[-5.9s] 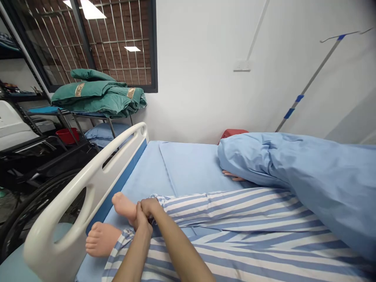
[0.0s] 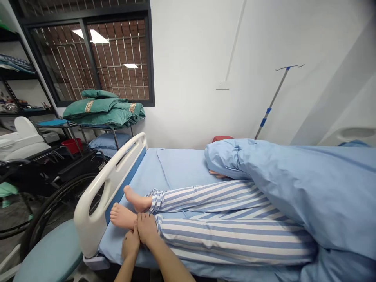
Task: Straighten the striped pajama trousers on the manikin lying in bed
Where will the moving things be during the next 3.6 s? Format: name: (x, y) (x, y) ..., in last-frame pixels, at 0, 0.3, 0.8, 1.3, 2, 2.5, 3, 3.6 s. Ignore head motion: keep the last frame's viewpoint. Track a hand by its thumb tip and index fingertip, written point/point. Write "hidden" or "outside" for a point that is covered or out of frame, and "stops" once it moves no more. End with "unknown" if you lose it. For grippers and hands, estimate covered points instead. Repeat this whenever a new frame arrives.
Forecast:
left hand: (137, 223)/(138, 235) (134, 216)/(134, 221) (128, 191)/(128, 186) unknown
right hand: (140, 223)/(139, 217) (137, 222)/(137, 213) (137, 211)/(139, 197) stops

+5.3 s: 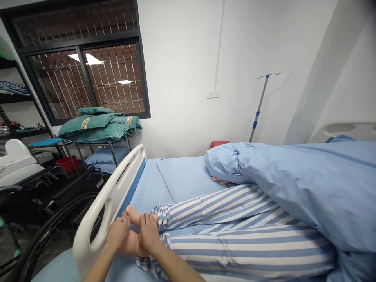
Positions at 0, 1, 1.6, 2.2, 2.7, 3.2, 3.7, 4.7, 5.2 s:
left hand: (128, 218)/(126, 215) (131, 225)/(128, 230) (122, 228)/(120, 229) (127, 223)/(126, 227) (127, 221)/(124, 227) (122, 228)/(117, 233) (126, 222)/(124, 227) (123, 227)/(120, 231) (119, 233)/(122, 239)
right hand: (141, 232)/(141, 220) (139, 262)/(140, 240) (139, 262)/(140, 241) (139, 262)/(140, 241) (139, 261)/(141, 241) (139, 262)/(140, 241) (138, 262)/(140, 241) (139, 261)/(141, 241) (135, 254)/(139, 241)

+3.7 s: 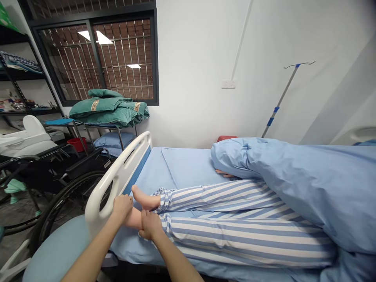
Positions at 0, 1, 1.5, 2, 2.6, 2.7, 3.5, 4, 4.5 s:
manikin's bare foot: (144, 200) (144, 200) (144, 200) (138, 194) stops
left hand: (131, 199)/(129, 202) (128, 202)/(125, 205) (124, 206)/(127, 212) (136, 204)/(135, 212) (133, 213)/(129, 214) (130, 211)/(127, 211) (125, 208)/(125, 205) stops
right hand: (140, 233)/(142, 216) (141, 232)/(143, 216) (138, 226)/(142, 216) (143, 208)/(144, 197) stops

